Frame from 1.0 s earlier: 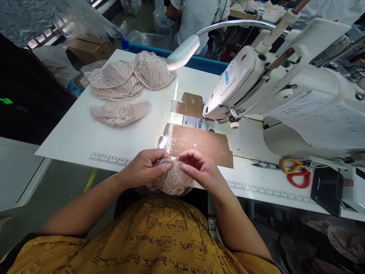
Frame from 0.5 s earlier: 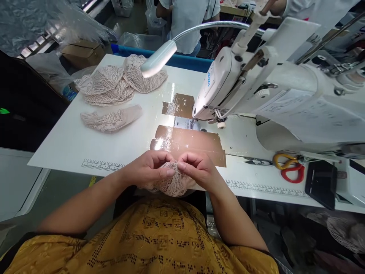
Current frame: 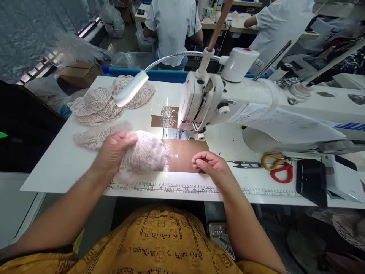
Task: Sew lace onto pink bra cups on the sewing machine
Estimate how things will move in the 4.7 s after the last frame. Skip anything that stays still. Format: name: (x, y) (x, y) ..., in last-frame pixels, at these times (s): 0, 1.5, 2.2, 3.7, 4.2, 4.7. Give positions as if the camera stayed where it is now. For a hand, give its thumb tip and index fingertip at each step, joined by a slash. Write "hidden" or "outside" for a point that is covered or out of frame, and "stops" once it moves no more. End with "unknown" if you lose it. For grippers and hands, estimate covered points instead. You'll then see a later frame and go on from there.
pink bra cup with lace and mesh: (143, 155) (159, 137) (157, 136) (130, 149) (94, 150) (94, 150)
pink bra cup with lace and mesh: (96, 137) (96, 137) (96, 137) hidden (158, 182) (168, 185)
left hand: (140, 137)/(141, 142) (175, 141)/(181, 137) (171, 142)/(172, 131) (128, 161)/(130, 152) (130, 189)/(138, 183) (123, 211)/(147, 161)
right hand: (195, 160)/(193, 161) (186, 149)/(178, 144) (188, 148)/(180, 144) unknown

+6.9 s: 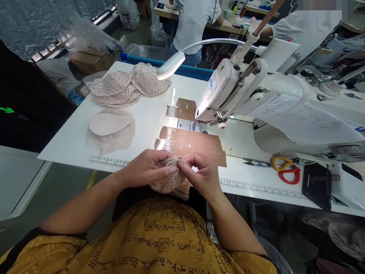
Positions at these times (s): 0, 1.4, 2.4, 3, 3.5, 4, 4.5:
pink bra cup with lace and mesh: (171, 177) (167, 131) (175, 126) (176, 125) (177, 146) (178, 153) (174, 146)
left hand: (175, 169)/(178, 167) (182, 134)/(182, 139) (191, 131)/(194, 129) (188, 127)/(193, 123) (178, 146)/(190, 148) (189, 147)/(194, 141) (185, 136)/(193, 128)
right hand: (179, 162)/(183, 169) (210, 140)/(202, 138) (201, 141)/(192, 135) (202, 142)/(192, 136) (202, 140)/(193, 137) (201, 142)/(193, 136) (200, 137)/(193, 132)

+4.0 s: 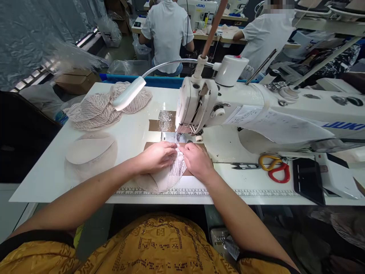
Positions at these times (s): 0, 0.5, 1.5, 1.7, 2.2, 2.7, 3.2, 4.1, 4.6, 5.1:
pink bra cup with lace and mesh: (164, 169) (160, 162) (156, 155) (157, 155) (156, 153) (155, 154) (156, 153) (154, 137) (154, 133) (156, 139)
left hand: (174, 161)/(178, 154) (169, 150)/(177, 140) (169, 156)/(168, 160) (169, 157)/(169, 159) (171, 162)/(178, 161) (170, 163)/(180, 160) (167, 160)/(177, 154) (168, 148)/(177, 146) (168, 142)/(178, 139) (167, 142)/(166, 139)
right hand: (186, 153)/(178, 148) (185, 149)/(178, 144) (188, 164)/(180, 159) (185, 169)/(176, 165) (186, 171)/(176, 166) (188, 165)/(179, 160) (187, 164)/(180, 163) (185, 151)/(177, 149) (186, 150)/(176, 144) (186, 148)/(178, 144)

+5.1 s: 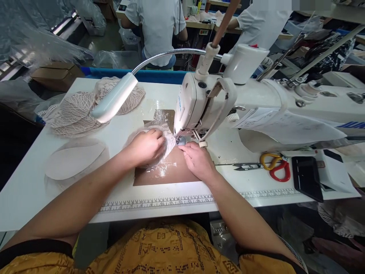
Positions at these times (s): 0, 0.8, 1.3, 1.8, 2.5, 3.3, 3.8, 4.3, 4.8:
pink bra cup with lace and mesh: (153, 143) (159, 167) (157, 165) (157, 155) (157, 144) (156, 143) (155, 143) (153, 141) (152, 140)
left hand: (165, 146)/(163, 142) (169, 159)/(163, 160) (168, 157)/(176, 148) (167, 151)/(177, 149) (170, 150)/(177, 145) (169, 156)/(176, 151) (172, 155)/(176, 146) stops

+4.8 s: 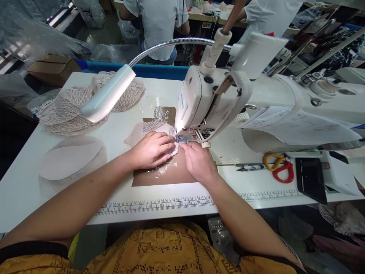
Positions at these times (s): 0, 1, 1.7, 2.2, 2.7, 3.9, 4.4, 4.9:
pink bra cup with lace and mesh: (72, 164) (72, 164) (72, 164) (72, 164) (87, 197) (161, 174) (162, 170) (163, 171)
pink bra cup with lace and mesh: (152, 139) (149, 137) (143, 131) (137, 130) (134, 127) stops
left hand: (171, 156)/(176, 147) (170, 152)/(174, 146) (161, 136)/(166, 129) (132, 134)/(126, 126) (72, 186)/(77, 184) (172, 150)/(176, 141) (168, 141)/(170, 141) (173, 157)/(175, 151)
right hand: (188, 152)/(179, 145) (185, 153)/(176, 145) (184, 153)/(175, 148) (185, 154)/(176, 150) (184, 155)/(176, 150) (179, 162)/(181, 167) (179, 158)/(175, 149) (179, 156)/(176, 150)

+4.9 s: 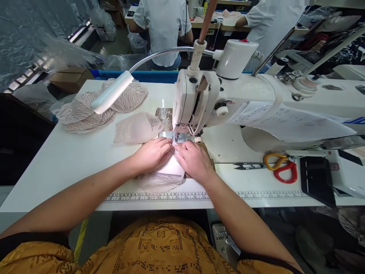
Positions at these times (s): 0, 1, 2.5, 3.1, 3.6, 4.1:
pink bra cup with lace and mesh: (163, 167) (159, 158) (155, 153) (156, 153) (158, 150) (157, 144)
left hand: (171, 153)/(174, 148) (168, 149)/(173, 147) (170, 154)/(179, 149) (170, 151)/(177, 145) (169, 149)/(177, 144) (169, 148)/(175, 140)
right hand: (178, 153)/(175, 148) (187, 148)/(179, 146) (184, 150)/(176, 147) stops

